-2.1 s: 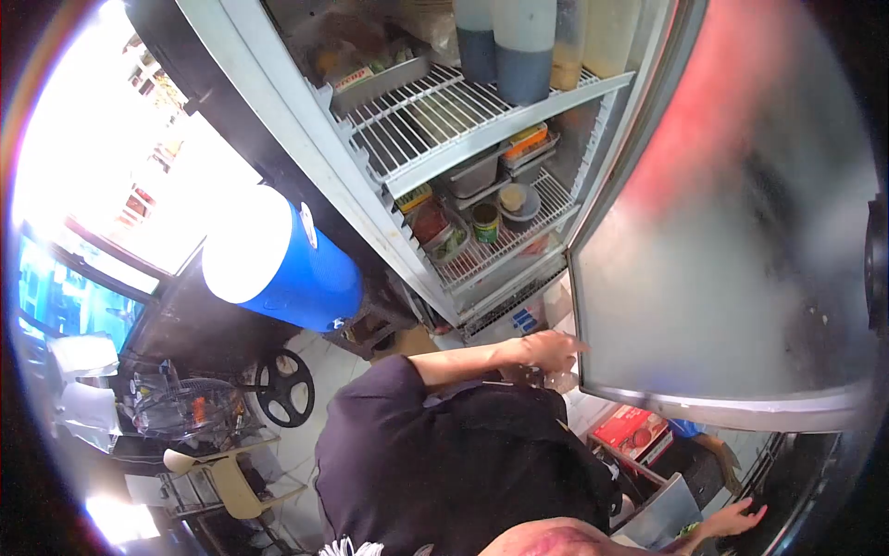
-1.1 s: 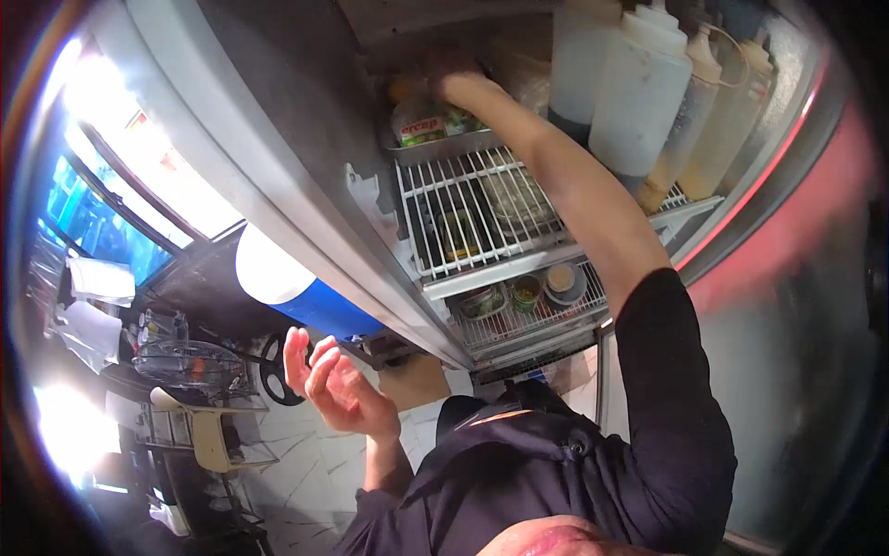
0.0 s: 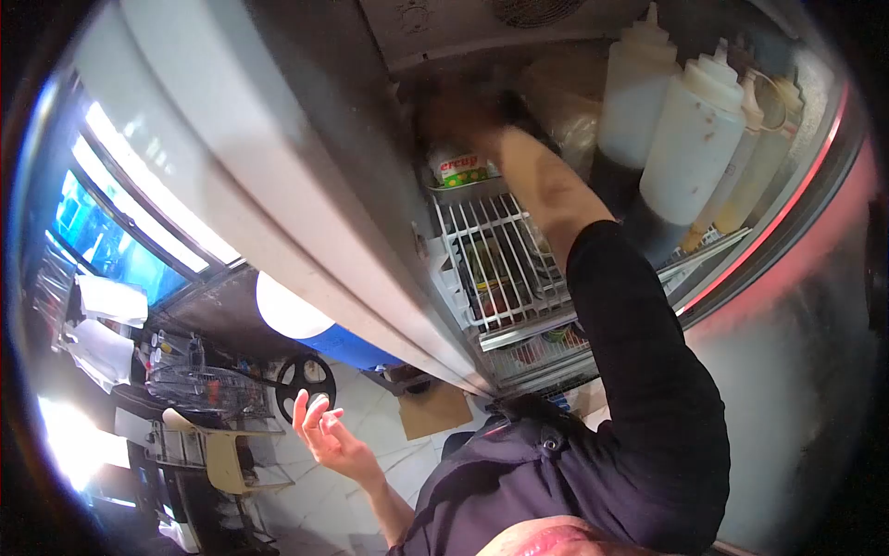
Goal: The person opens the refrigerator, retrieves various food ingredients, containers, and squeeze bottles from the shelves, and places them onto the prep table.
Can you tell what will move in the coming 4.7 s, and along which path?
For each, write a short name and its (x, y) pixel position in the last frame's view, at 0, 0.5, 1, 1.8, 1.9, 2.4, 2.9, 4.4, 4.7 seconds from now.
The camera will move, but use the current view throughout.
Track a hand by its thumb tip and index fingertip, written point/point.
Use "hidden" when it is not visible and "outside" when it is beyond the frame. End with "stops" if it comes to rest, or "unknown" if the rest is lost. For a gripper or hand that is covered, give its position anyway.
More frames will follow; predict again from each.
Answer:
yellow lemon: (446, 90) (460, 62) (486, 108) (474, 66) (510, 102) (624, 271) (601, 289) (548, 237) (548, 237)
small clear plastic bag with a green chili: hidden hidden hidden (446, 59) (479, 80) (590, 249) (577, 267) (328, 405) (336, 416)
left hand: (327, 418)/(326, 403) (325, 417)/(323, 401) (319, 427)/(319, 411) (442, 434)/(448, 423) (491, 419)/(506, 383) (564, 306)/(492, 231) (547, 305)/(558, 246) (300, 441)/(307, 400) (304, 444)/(309, 407)
right hand: (421, 112)/(421, 103) (447, 48)/(444, 45) (458, 80)/(461, 63) (477, 33)/(466, 46) (505, 65)/(484, 76) (613, 216)/(590, 197) (564, 263)/(551, 216) (466, 130)/(468, 116) (457, 125)/(454, 112)

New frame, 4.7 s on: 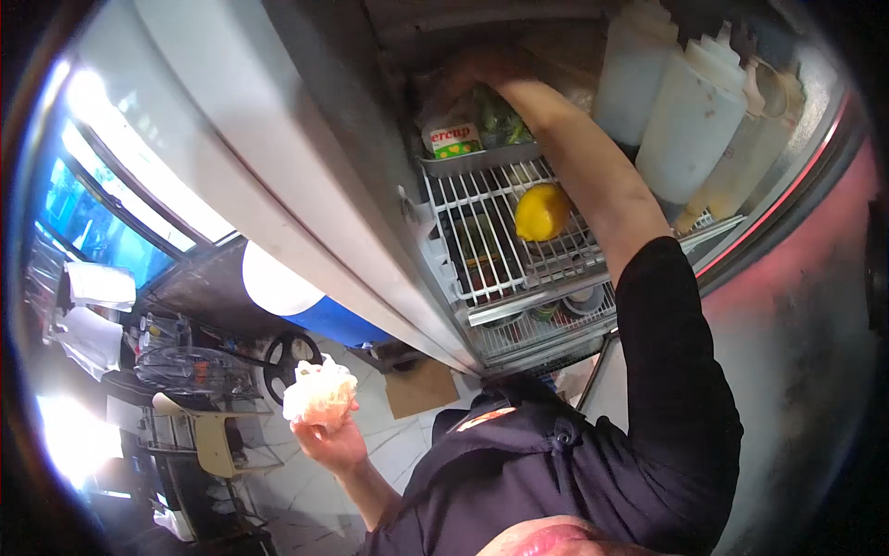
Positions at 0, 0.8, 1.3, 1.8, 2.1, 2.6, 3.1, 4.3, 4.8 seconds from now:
small clear plastic bag with a green chili: (321, 393) (321, 394) (346, 376) (339, 362) (337, 358) (328, 364) (320, 375) (329, 365) (369, 388)
opened butter pack in white and green wrapper: hidden (417, 66) (456, 39) (472, 43) (454, 126) (460, 133) stops
cut carrot: hidden hidden hidden hidden hidden hidden hidden (438, 33) (598, 123)
left hand: (289, 423)/(293, 384) (287, 421)/(294, 389) (332, 393)/(289, 345) (282, 378)/(314, 346) (290, 370)/(310, 354) (288, 378)/(306, 363) (282, 381)/(292, 352) (292, 371)/(306, 353) (318, 387)/(345, 371)
right hand: (449, 97)/(447, 84) (431, 46)/(433, 33) (457, 38)/(437, 28) (467, 7)/(444, 16) (434, 119)/(438, 98) (450, 120)/(460, 115) (467, 42)/(473, 24) (435, 36)/(427, 12) (613, 120)/(559, 123)

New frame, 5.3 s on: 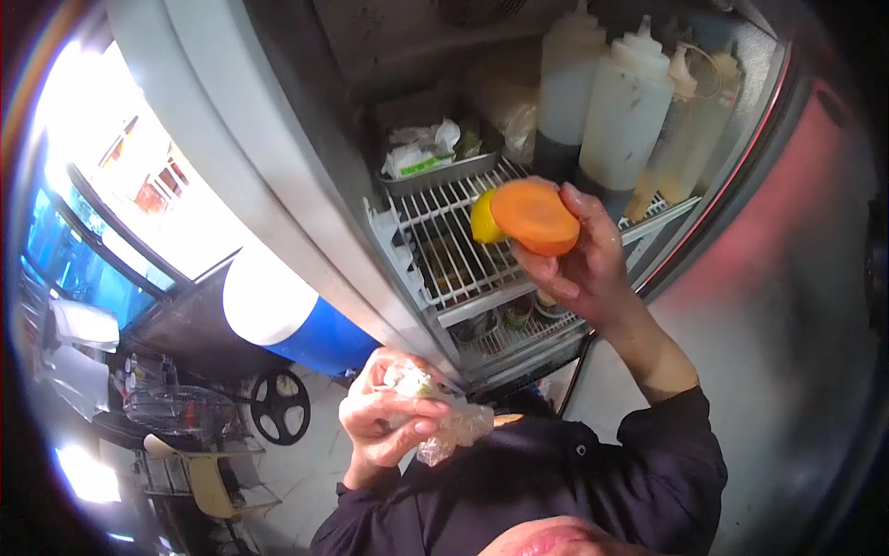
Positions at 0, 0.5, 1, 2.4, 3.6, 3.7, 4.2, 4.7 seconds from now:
small clear plastic bag with a green chili: (438, 414) (307, 409) (286, 415) (313, 395) (346, 403) (357, 403) (364, 402) (367, 398)
cut carrot: (535, 217) (590, 214) (653, 232) (437, 269) stops
clear bag of green chilies: (471, 138) hidden hidden hidden (407, 60) (408, 64) (419, 99) (437, 112)
left hand: (442, 432)/(437, 404) (290, 421)/(240, 367) (261, 438)/(241, 372) (306, 392)/(264, 369) (337, 396)/(295, 380) (351, 395)/(307, 380) (363, 400)/(312, 374) (364, 388)/(320, 375)
right hand: (576, 172)/(516, 183) (641, 211)/(589, 207) (692, 243)/(683, 201) (409, 122)/(409, 116) (396, 56)/(421, 21) (399, 59)/(425, 24) (417, 71)/(415, 56) (436, 68)/(441, 56)

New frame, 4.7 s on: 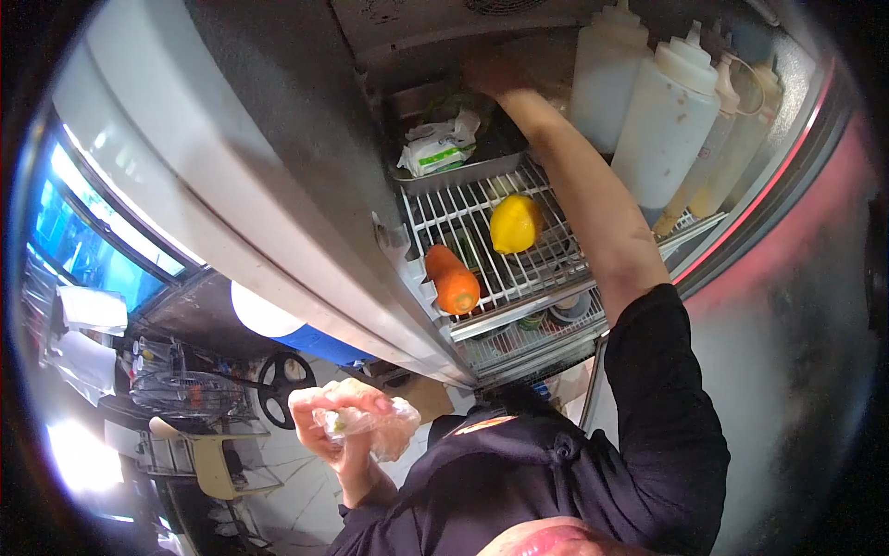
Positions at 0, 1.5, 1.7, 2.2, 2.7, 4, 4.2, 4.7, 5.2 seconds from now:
yellow lemon: (515, 222) (515, 222) (515, 222) (515, 222) (515, 222) (522, 216) (522, 217) (532, 214) (532, 214)
small clear plastic bag with a green chili: (372, 424) (365, 424) (365, 425) (360, 424) (362, 427) (399, 442) (402, 445) (491, 451) (528, 456)
clear bag of green chilies: (458, 106) (484, 81) (474, 111) (495, 127) (492, 139) stops
left hand: (369, 414)/(324, 398) (361, 415)/(322, 397) (359, 411)/(326, 399) (355, 412)/(322, 398) (359, 419)/(319, 395) (392, 447)/(367, 408) (393, 450)/(369, 414) (486, 455)/(504, 429) (523, 458)/(546, 433)
right hand: (458, 58)/(464, 45) (431, 52)/(424, 35) (439, 72)/(435, 53) (454, 121)/(465, 101) (452, 144)/(426, 121) (529, 246)/(516, 196) (535, 237)/(520, 188) (557, 475)/(562, 454) (650, 479)/(672, 461)

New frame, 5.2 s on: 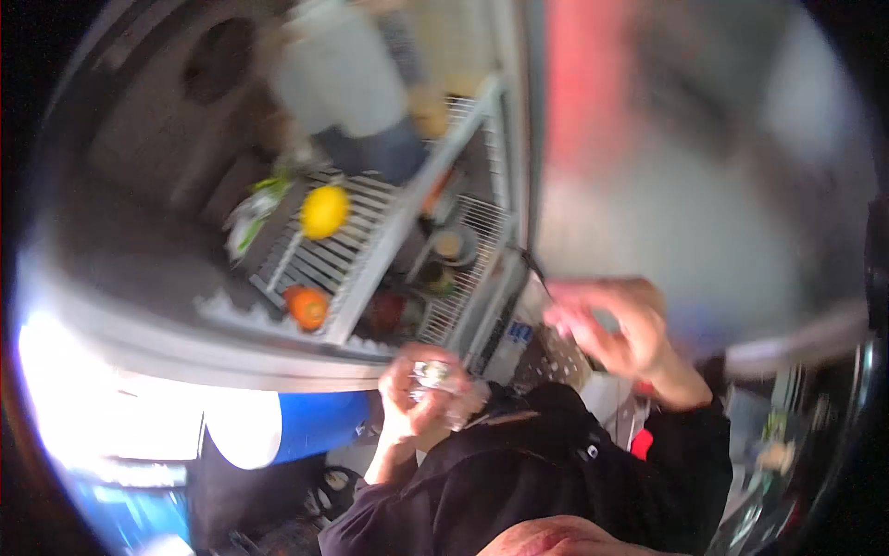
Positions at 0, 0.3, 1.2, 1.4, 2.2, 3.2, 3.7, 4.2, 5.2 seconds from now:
small clear plastic bag with a green chili: (447, 386) (560, 398) (734, 455) (740, 453) (699, 405) (609, 414) (598, 414) (508, 366) hidden
round plastic tub of wrapped vegetables: hidden (773, 460) (773, 460) (770, 458) (739, 400) (653, 381) (641, 372) (575, 295) (244, 176)
green tomato paste pouch: hidden (764, 488) (764, 488) (764, 488) (762, 487) (772, 478) (796, 450) (724, 436) (587, 252)
left hand: (445, 391)/(445, 356) (565, 393)/(561, 350) (758, 457)/(758, 440) (764, 450)/(755, 445) (718, 395)/(716, 387) (627, 388)/(628, 384) (612, 386)/(613, 386) (523, 327)/(522, 324) (197, 171)/(209, 172)
right hand: (563, 319)/(553, 286) (647, 373)/(656, 342) (697, 528)/(710, 521) (689, 534)/(704, 528) (760, 493)/(770, 479) (761, 490)/(767, 484) (804, 450)/(804, 452) (750, 425)/(757, 423) (603, 227)/(599, 215)

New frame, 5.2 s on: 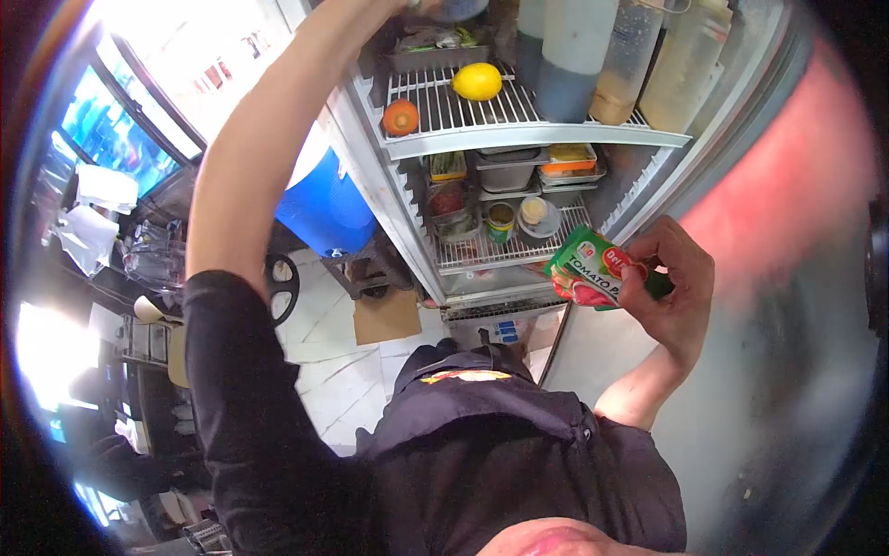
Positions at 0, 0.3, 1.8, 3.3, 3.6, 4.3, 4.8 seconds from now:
small clear plastic bag with a green chili: hidden hidden (501, 21) (321, 245) (303, 259) (318, 256) (323, 253)
green tomato paste pouch: (600, 271) (620, 261) (626, 260) (346, 210) (324, 222) (346, 217) (354, 214)
left hand: outside outside (508, 32)/(495, 10) (336, 218)/(340, 202) (313, 228)/(315, 217) (334, 224)/(336, 212) (342, 222)/(346, 209)
right hand: (629, 272)/(637, 260) (644, 269)/(653, 260) (661, 260)/(659, 257) outside (390, 10)/(394, 7) (410, 62)/(396, 45) (416, 49)/(404, 41)

